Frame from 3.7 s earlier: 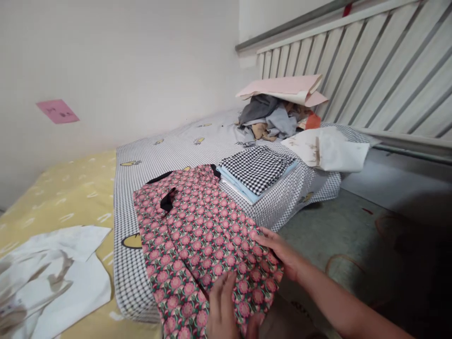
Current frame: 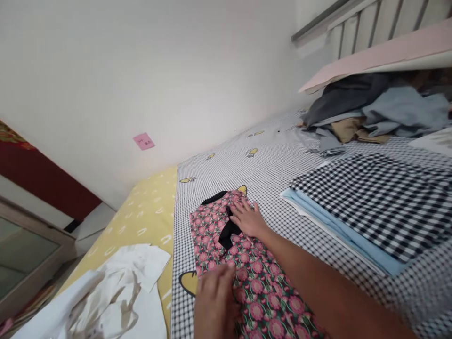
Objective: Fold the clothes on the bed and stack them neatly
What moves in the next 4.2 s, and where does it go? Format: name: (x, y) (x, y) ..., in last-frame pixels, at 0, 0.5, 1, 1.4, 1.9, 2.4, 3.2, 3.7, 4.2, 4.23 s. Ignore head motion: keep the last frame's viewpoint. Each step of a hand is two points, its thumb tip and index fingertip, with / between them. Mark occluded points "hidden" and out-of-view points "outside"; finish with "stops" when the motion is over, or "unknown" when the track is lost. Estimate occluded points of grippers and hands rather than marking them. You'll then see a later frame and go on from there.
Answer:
pink floral shirt with black collar: (244, 268) (240, 269) (241, 271) (246, 280) (258, 304) outside (270, 333) (262, 336) (249, 286) (249, 286)
left hand: (228, 292)/(233, 275) (194, 271)/(194, 266) (194, 272)/(195, 266) (195, 274)/(197, 267) (200, 286)/(197, 272) outside outside outside (221, 338)/(220, 316) (219, 332)/(217, 311)
right hand: (229, 216)/(228, 206) (248, 194)/(247, 187) (250, 198)/(247, 188) (234, 235)/(226, 226) (258, 262)/(247, 246) outside/(314, 327) outside outside (290, 296)/(286, 288) (289, 291)/(285, 285)

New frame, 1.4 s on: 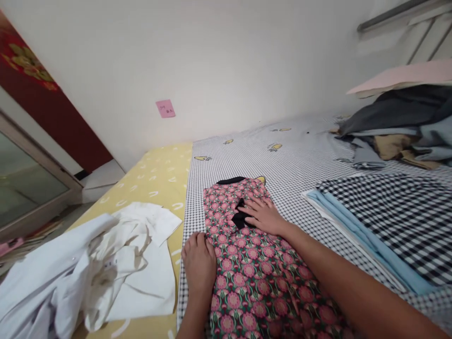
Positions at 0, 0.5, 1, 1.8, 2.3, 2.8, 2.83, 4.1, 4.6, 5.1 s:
pink floral shirt with black collar: (251, 259) (261, 282) (278, 318) (273, 307) (274, 306) (263, 264) (263, 264) (253, 251) (257, 250) (259, 251)
left hand: (205, 241)/(205, 236) (209, 252)/(206, 240) outside outside outside (230, 298)/(228, 281) (228, 292)/(225, 277) (212, 300)/(206, 279) (268, 274)/(267, 246) (260, 263)/(259, 243)
right hand: (245, 218)/(238, 208) (267, 247)/(257, 231) outside/(317, 314) outside outside (307, 281)/(298, 275) (306, 277)/(298, 272) (252, 283)/(238, 266) (260, 264)/(244, 254) (375, 287)/(356, 277)

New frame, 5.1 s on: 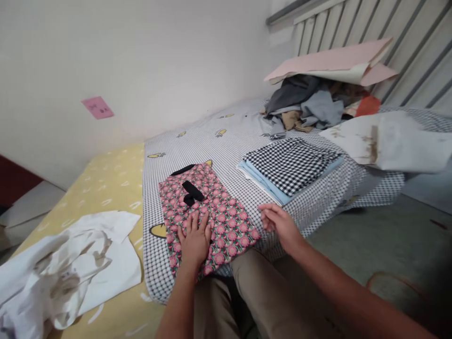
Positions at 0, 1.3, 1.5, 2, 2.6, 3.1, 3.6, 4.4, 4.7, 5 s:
left hand: (208, 225)/(208, 212) (206, 224)/(205, 212) (205, 224)/(205, 212) (207, 225)/(206, 213) (207, 224)/(202, 211) (203, 226)/(200, 212) (203, 225)/(199, 212) (157, 235)/(162, 222) (154, 291)/(162, 263) (176, 279)/(184, 255)
right hand: (262, 210)/(258, 209) (246, 249)/(237, 235) (244, 243)/(240, 231) (244, 231)/(253, 244) (238, 210)/(239, 200) (233, 197)/(234, 194) (230, 197)/(228, 190) (212, 219)/(206, 210) (243, 230)/(231, 207) (252, 236)/(231, 223)

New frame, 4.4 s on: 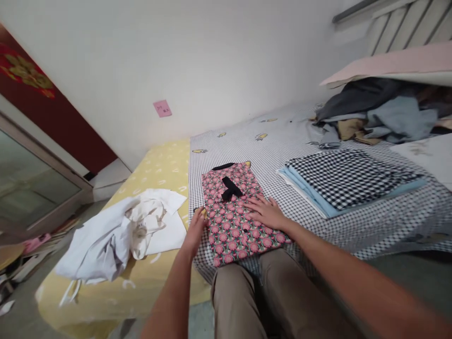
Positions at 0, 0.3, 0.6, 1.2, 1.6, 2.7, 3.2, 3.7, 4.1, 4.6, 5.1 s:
pink floral shirt with black collar: (237, 210) (241, 212) (240, 210) (241, 208) (246, 221) (241, 223) (242, 221) (241, 222) (241, 223) (239, 221) (240, 224)
left hand: (204, 212)/(206, 203) (196, 254)/(205, 235) (213, 251)/(223, 233) (210, 246)/(222, 228) (213, 254)/(221, 247) (209, 205)/(211, 215) unknown
right hand: (249, 211)/(243, 203) (281, 228)/(272, 204) (287, 238)/(269, 218) (273, 226)/(263, 217) (287, 239)/(278, 234) (255, 195)/(254, 196) (257, 190)/(255, 184) (224, 214)/(221, 204) stops

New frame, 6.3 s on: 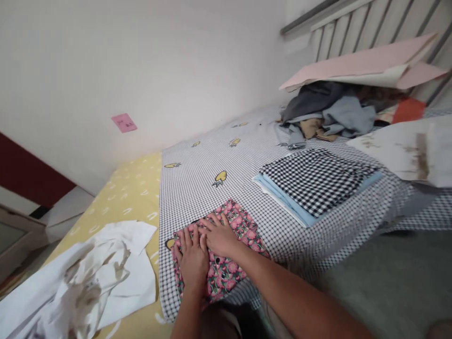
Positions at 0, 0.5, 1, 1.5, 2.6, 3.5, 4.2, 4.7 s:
left hand: (202, 239)/(194, 227) (203, 237)/(194, 226) (204, 236)/(195, 226) (204, 236)/(195, 226) (203, 239)/(194, 228) (204, 239)/(196, 228) (189, 255)/(180, 243) (185, 265)/(176, 252)
right hand: (202, 239)/(195, 229) (266, 256)/(253, 253) (266, 256)/(262, 250) (259, 256)/(265, 266) (268, 247)/(274, 257) (222, 224)/(221, 211) (237, 229)/(233, 214) (243, 234)/(237, 219)

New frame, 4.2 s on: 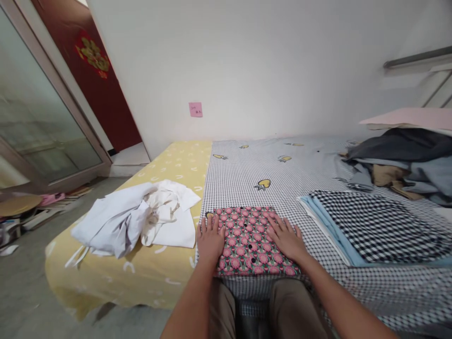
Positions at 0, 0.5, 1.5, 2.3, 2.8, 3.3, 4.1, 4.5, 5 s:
pink floral shirt with black collar: (249, 240) (251, 240) (250, 239) (252, 230) (250, 192) (264, 227) (264, 228) (267, 227) (268, 231)
left hand: (223, 228)/(216, 216) (218, 233)/(211, 221) (210, 264)/(215, 275) (221, 246)/(229, 247) (215, 263)/(228, 258) (223, 268)/(227, 259) (226, 273)/(232, 266) (224, 269)/(227, 262) (222, 234)/(221, 226)
right hand: (269, 229)/(268, 216) (274, 236)/(271, 222) (259, 256)/(255, 230) (251, 237)/(238, 226) (260, 185)/(249, 186) (283, 236)/(269, 228) (273, 222)/(269, 207) (258, 238)/(251, 224) (258, 239)/(251, 226)

